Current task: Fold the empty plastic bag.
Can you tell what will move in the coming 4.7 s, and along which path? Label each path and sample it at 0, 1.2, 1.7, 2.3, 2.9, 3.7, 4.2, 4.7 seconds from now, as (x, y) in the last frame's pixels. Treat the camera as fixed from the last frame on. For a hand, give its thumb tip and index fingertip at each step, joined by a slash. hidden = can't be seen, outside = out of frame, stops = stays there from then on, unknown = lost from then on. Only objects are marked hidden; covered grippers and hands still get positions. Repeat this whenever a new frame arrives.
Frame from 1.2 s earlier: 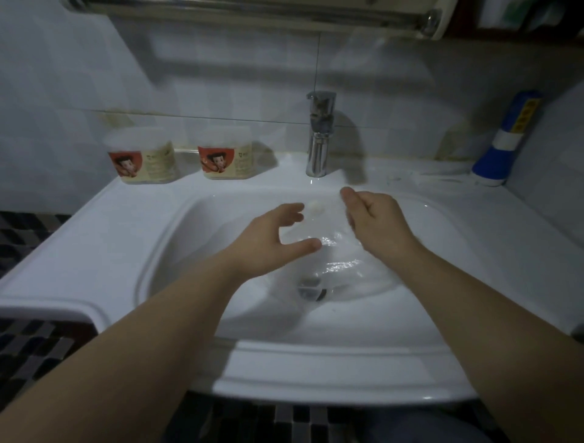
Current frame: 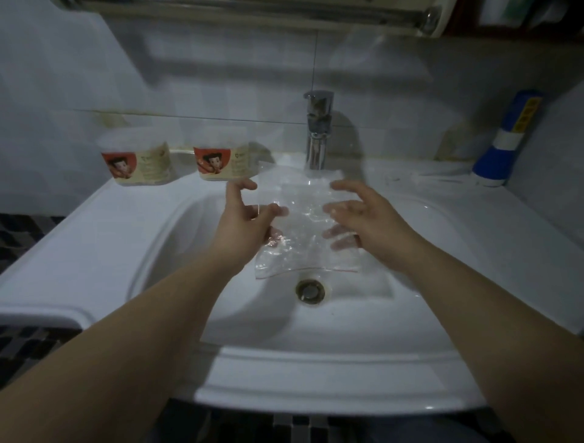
clear plastic zip bag: (305, 223) (308, 227) (312, 243) (303, 229) (310, 229) (294, 216) (170, 221) outside
left hand: (274, 205)/(260, 191) (286, 214)/(292, 220) (289, 234)/(298, 232) (303, 235)/(305, 226) (306, 231)/(303, 232) (300, 221)/(289, 217) (172, 223)/(161, 218) outside
right hand: (330, 213)/(329, 190) (332, 223)/(333, 220) (336, 252)/(321, 250) (300, 224)/(301, 225) (312, 228)/(320, 222) (293, 221)/(297, 228) (188, 224)/(176, 212) outside

